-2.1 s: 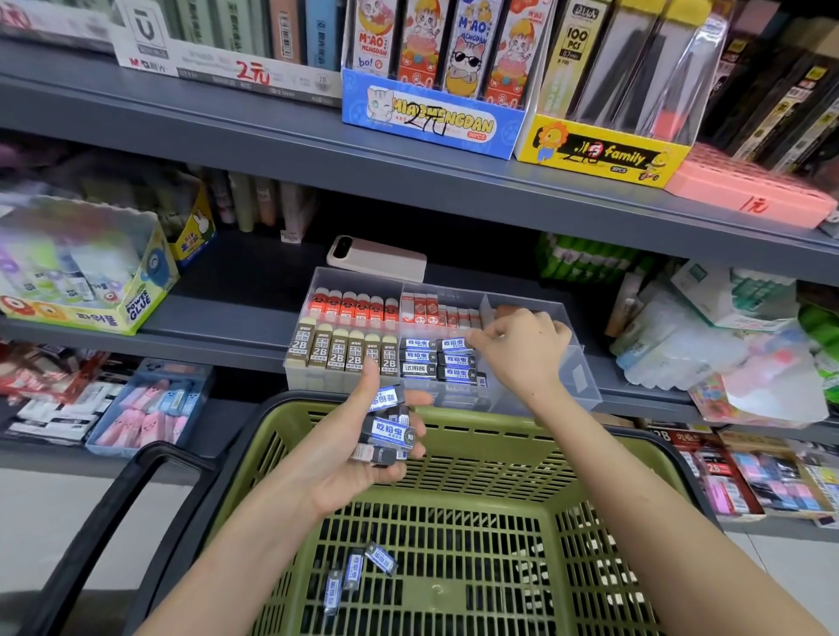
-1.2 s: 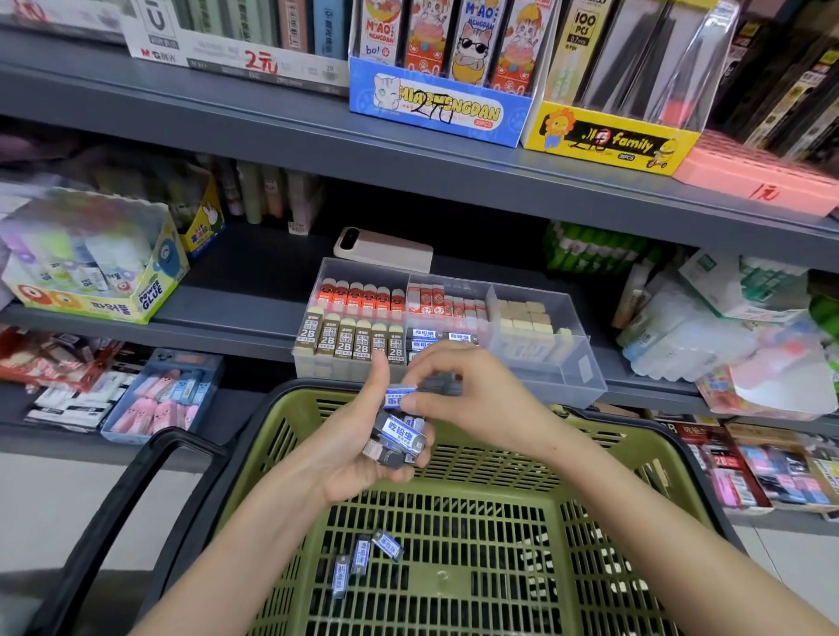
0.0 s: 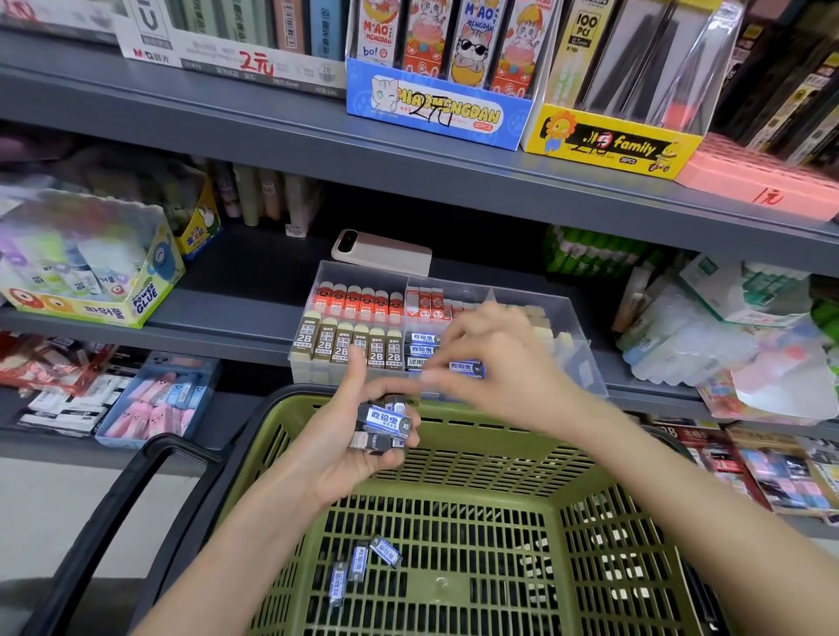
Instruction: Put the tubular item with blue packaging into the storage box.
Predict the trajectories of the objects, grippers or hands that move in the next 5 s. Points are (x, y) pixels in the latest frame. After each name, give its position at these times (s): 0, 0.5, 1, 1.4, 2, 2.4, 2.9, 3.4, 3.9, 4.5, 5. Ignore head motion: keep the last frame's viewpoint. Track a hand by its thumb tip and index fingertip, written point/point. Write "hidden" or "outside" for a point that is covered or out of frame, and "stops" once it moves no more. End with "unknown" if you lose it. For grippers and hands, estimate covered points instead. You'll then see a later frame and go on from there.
blue-labeled eraser: (384, 420) (421, 358) hidden hidden hidden hidden hidden (463, 369) stops
blue-labeled eraser: (371, 442) (361, 436) (346, 421) (342, 418) (419, 347) (422, 358) stops
blue-labeled eraser: hidden (383, 413) (350, 390) (338, 382) (347, 373) (356, 367) (374, 353) (427, 341) stops
blue-labeled eraser: hidden (364, 413) (338, 398) (328, 395) (334, 397) (325, 411) (304, 382) (338, 369) (354, 372) (450, 325) (456, 334)
left hand: (367, 347)/(431, 392) (353, 346)/(410, 387) (319, 336)/(373, 362) (306, 332)/(361, 354) (342, 360)/(351, 341) (343, 350)/(353, 332) (350, 353)/(354, 337) (333, 349)/(340, 333) (340, 345)/(344, 344) (391, 378)/(378, 343) (397, 397)/(385, 359)
right hand: (415, 376)/(425, 367) (430, 375)/(429, 366) (434, 361)/(434, 369) (348, 425)/(346, 394) (412, 347)/(412, 336) (421, 342)/(421, 354) (384, 365)/(383, 338) (430, 341)/(425, 323) (351, 382)/(358, 361) (459, 320)/(460, 314) (437, 325)/(432, 313)

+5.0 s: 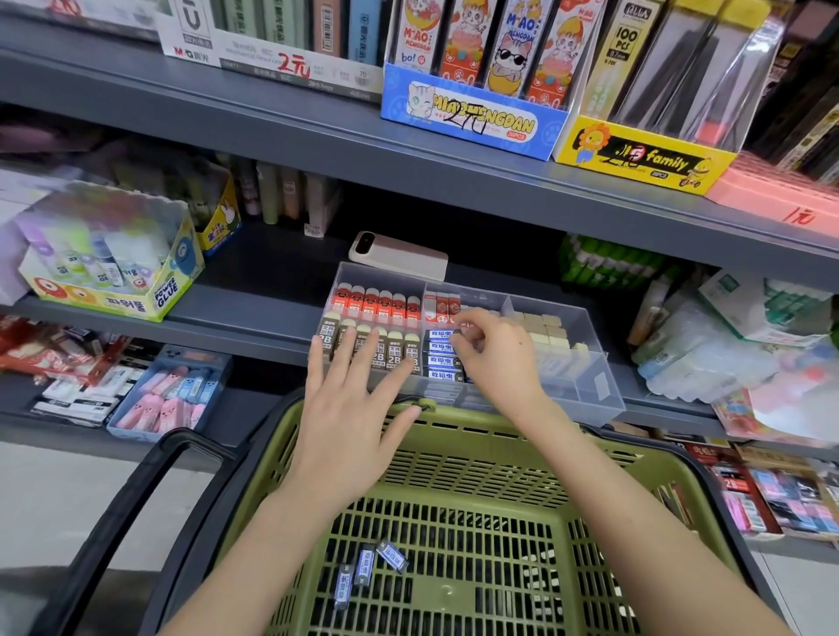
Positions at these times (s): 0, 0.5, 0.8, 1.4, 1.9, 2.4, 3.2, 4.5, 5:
blue-labeled eraser: (392, 556) (392, 556) (395, 563) (401, 575) (400, 535) (392, 524) (430, 369) (465, 374) (492, 366)
blue-labeled eraser: (364, 565) (364, 565) (364, 565) (389, 572) (378, 542) (370, 528) hidden hidden (402, 380)
blue-labeled eraser: (343, 586) (343, 586) (343, 586) (379, 581) (372, 567) (364, 557) hidden (435, 432) (408, 406)
blue-labeled eraser: hidden outside outside outside outside outside (490, 347) hidden (481, 341)
left hand: (416, 402)/(402, 363) (402, 401)/(397, 370) (341, 438)/(346, 418) (372, 475)/(381, 464) (404, 510)/(424, 526) (395, 490)/(415, 514) (428, 333)/(444, 347) (456, 386)/(475, 396) (403, 372)/(447, 345)
right hand: (455, 331)/(450, 318) (396, 542)/(404, 503) (324, 603)/(376, 528) (378, 590)/(389, 550) (434, 542)/(428, 529) outside (488, 344)/(494, 329) (462, 384)/(456, 361) (480, 377)/(486, 359)

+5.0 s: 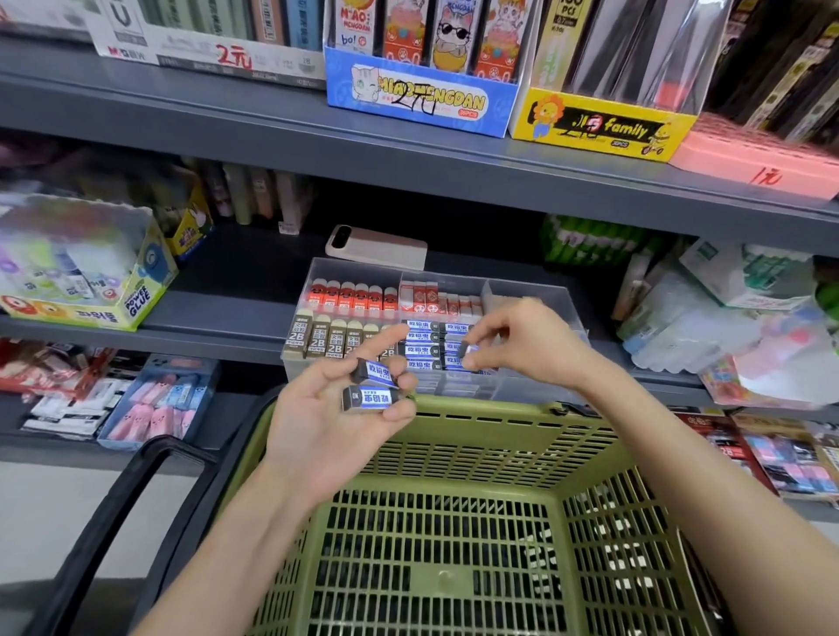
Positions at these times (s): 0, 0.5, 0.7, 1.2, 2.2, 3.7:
blue-labeled eraser: (375, 372) (378, 369) (384, 361) (408, 357) (457, 329) (457, 329)
blue-labeled eraser: (371, 397) (362, 403) (360, 404) (369, 407) (391, 380) (459, 342)
left hand: (372, 364)/(417, 334) (364, 334)/(395, 351) (362, 335)/(393, 350) (385, 351)/(413, 353) (394, 363)/(399, 349) (452, 387)/(448, 360)
right hand: (458, 363)/(464, 345) (454, 357)/(441, 355) (459, 357)/(447, 356) (414, 371)/(416, 351) (466, 337)/(465, 333) (465, 333)/(462, 333)

